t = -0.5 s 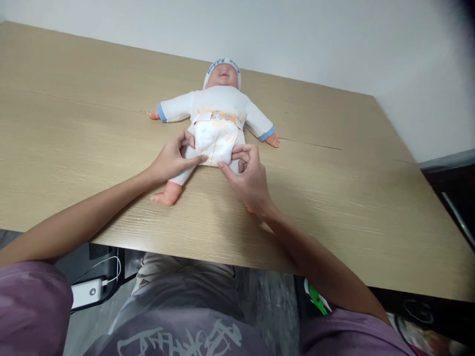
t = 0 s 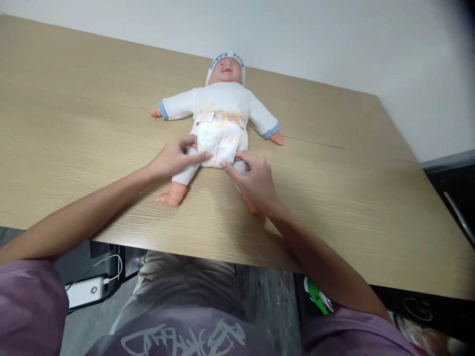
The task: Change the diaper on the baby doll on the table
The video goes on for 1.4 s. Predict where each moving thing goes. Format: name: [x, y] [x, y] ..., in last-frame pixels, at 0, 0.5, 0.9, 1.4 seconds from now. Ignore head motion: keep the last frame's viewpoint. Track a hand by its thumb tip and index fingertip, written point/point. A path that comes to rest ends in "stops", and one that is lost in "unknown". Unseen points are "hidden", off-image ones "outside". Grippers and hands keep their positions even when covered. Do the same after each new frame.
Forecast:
left hand: [213, 157]/[201, 156] [205, 151]/[200, 147] [213, 137]/[215, 113] [193, 114]/[188, 89]
right hand: [223, 162]/[227, 163] [230, 163]/[232, 159] [239, 144]/[242, 121] [253, 124]/[265, 104]

